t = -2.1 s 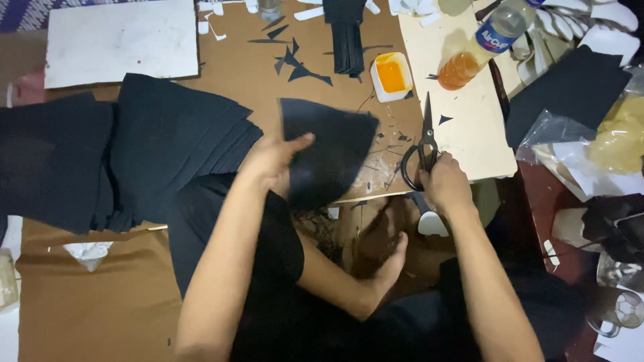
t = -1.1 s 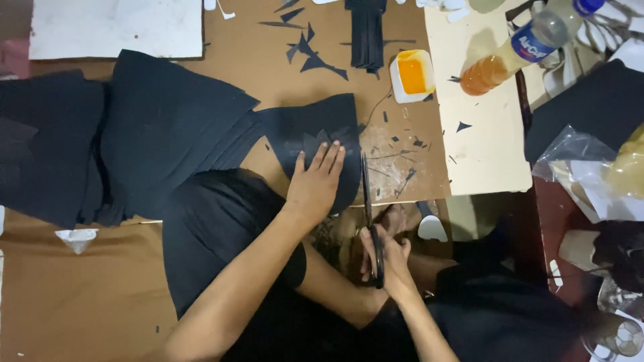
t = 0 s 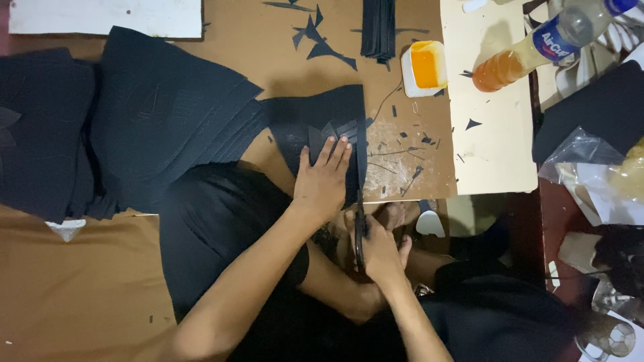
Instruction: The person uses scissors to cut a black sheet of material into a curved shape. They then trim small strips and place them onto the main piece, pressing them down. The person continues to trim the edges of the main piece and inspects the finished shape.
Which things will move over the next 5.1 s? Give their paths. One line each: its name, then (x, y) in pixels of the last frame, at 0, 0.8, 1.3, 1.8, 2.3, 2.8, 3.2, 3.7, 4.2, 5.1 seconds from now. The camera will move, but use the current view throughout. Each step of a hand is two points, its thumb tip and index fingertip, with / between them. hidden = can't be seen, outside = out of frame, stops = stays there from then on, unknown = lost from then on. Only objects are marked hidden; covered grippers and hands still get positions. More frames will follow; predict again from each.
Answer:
black scissors: (359, 209) (386, 208) (373, 200) (367, 191) (368, 188) (383, 191) (361, 198) (362, 188) (361, 187) (372, 185)
left hand: (338, 177)/(350, 147) (337, 180)/(350, 148) (337, 166)/(347, 132) (336, 167)/(346, 132) (338, 166)/(347, 132) (339, 164)/(346, 132) (337, 164)/(345, 131) (336, 163)/(345, 131) (345, 179)/(346, 132) (340, 150)/(347, 121)
right hand: (343, 219)/(356, 227) (371, 209)/(375, 218) (360, 200)/(357, 226) (351, 193)/(359, 218) (346, 194)/(369, 217) (379, 184)/(363, 221) (339, 198)/(348, 229) (350, 195)/(358, 212) (353, 193)/(359, 201) (361, 181)/(358, 215)

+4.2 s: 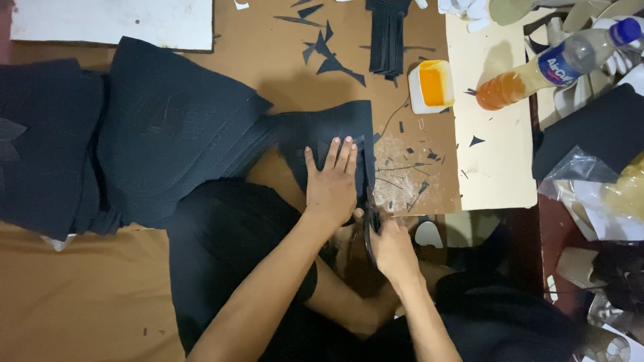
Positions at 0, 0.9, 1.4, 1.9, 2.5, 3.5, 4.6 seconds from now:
black scissors: (369, 203) (380, 201) (379, 197) (427, 182) (441, 165) stops
curved black fabric piece with logo: (329, 150) (328, 150) (329, 148) (329, 149) (329, 153) (326, 162) (263, 99)
left hand: (353, 194)/(354, 148) (348, 165)/(356, 137) (349, 168)/(355, 141) (370, 176)/(366, 142) (380, 222)/(369, 181) (296, 185)/(281, 155) (231, 120)/(238, 101)
right hand: (363, 210)/(368, 218) (372, 199)/(366, 231) (369, 198)/(373, 236) (415, 202)/(431, 205) (371, 173)/(367, 146) (363, 147)/(403, 58) (413, 181)/(415, 174)

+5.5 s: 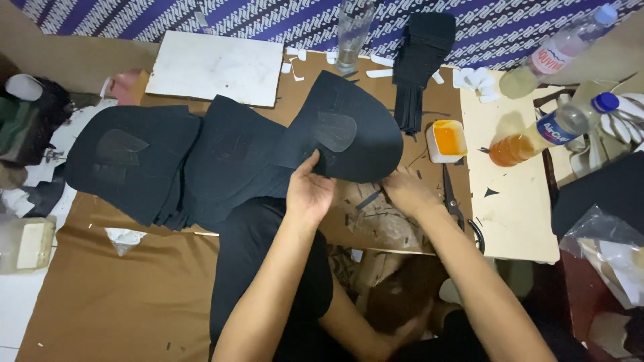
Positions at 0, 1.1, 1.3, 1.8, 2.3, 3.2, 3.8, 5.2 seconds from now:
black scissors: (453, 207) (453, 207) (453, 207) (453, 207) (453, 207) (453, 207) (454, 216) (491, 221)
curved black fabric piece with logo: (340, 133) (336, 160) stops
thin black strip: (370, 198) (400, 200) (410, 188) (419, 184) (414, 189) (434, 197) (423, 191) (423, 223)
left hand: (320, 146)/(322, 142) (425, 177)/(413, 182) (453, 176)/(443, 191) (440, 169)/(441, 181) (441, 176)/(435, 175) (429, 175)/(427, 170) (421, 182)/(420, 176) (437, 187)/(438, 199)
right hand: (392, 190)/(382, 181) (433, 214)/(428, 204) (439, 217)/(445, 211) (443, 224)/(442, 218) (424, 226)/(421, 224) (471, 212)/(466, 215) (451, 244)/(474, 237) (450, 236)/(478, 236)

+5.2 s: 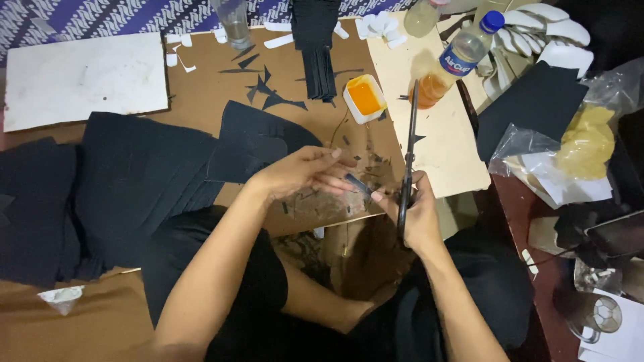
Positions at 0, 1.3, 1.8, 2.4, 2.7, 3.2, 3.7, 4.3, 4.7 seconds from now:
black scissors: (409, 169) (367, 223) (368, 222) (372, 220) (374, 218) (375, 218) (376, 215) (407, 176) (409, 177)
thin black strip: (359, 185) (357, 146) (358, 149) (359, 157) (360, 155) (362, 156) (347, 150) (363, 187) (364, 190)
left hand: (343, 153)/(354, 162) (341, 143)/(341, 139) (345, 146)/(344, 142) (349, 153)/(347, 150) (354, 150)/(350, 150) (354, 152)/(351, 149) (355, 152)/(353, 148) (355, 169)/(359, 169) (365, 180)/(362, 177)
right hand: (374, 195)/(401, 186) (359, 238)/(370, 248) (366, 242)/(372, 248) (366, 233)/(369, 244) (368, 228)/(371, 242) (370, 228)/(374, 241) (371, 223)/(376, 239) (369, 195)/(389, 191) (370, 195)/(390, 193)

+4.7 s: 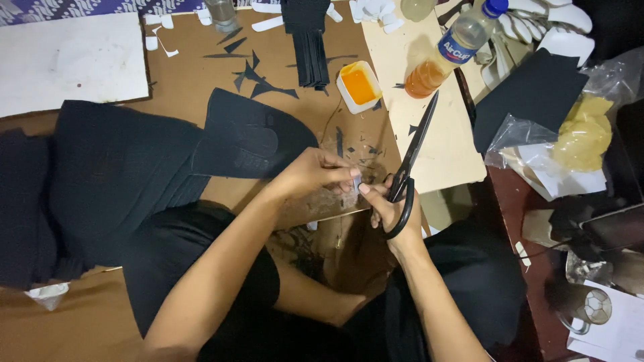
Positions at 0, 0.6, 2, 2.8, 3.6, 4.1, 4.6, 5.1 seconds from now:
black scissors: (404, 171) (398, 170) (418, 167) (370, 217) (362, 217) (366, 215) (414, 170) (419, 170)
thin black strip: (357, 184) (340, 158) (366, 184) (352, 136) (355, 148) (354, 149) (370, 183) (366, 178)
left hand: (359, 174)/(356, 171) (337, 174)/(328, 171) (362, 189)/(364, 183) (339, 134)/(340, 133) (346, 149)/(346, 147) (349, 150)/(347, 149) (371, 175)/(367, 178) (361, 174)/(361, 175)
right hand: (364, 189)/(385, 187) (362, 180)/(379, 183) (377, 174)/(398, 177) (365, 227)/(354, 236) (356, 227)/(357, 239) (358, 223)/(361, 241) (379, 181)/(393, 183) (383, 180)/(399, 185)

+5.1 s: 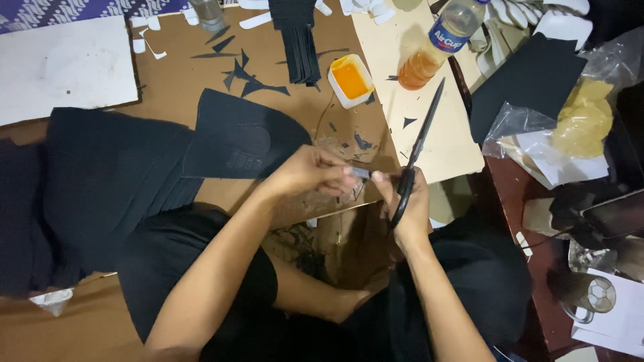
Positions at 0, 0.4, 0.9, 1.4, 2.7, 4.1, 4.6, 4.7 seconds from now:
black scissors: (412, 163) (360, 212) (366, 208) (369, 207) (399, 163) stops
curved black fabric piece with logo: (241, 138) (241, 138) (241, 138) (241, 138) (241, 138) (242, 164) (264, 177) (260, 183)
thin black strip: (359, 173) (339, 138) (348, 146) (350, 147) (331, 190) hidden hidden hidden
left hand: (353, 170)/(353, 170) (327, 135)/(328, 137) (340, 144)/(341, 147) (341, 144)/(343, 145) (328, 201)/(328, 200) (221, 147)/(219, 144) (255, 174)/(230, 129) (262, 166)/(256, 146)
right hand: (376, 175)/(393, 179) (362, 224)/(353, 238) (363, 222)/(363, 236) (367, 221)/(368, 238) (335, 199)/(339, 191) (330, 211)/(325, 207) (339, 174)/(341, 174) (334, 170)/(333, 165)

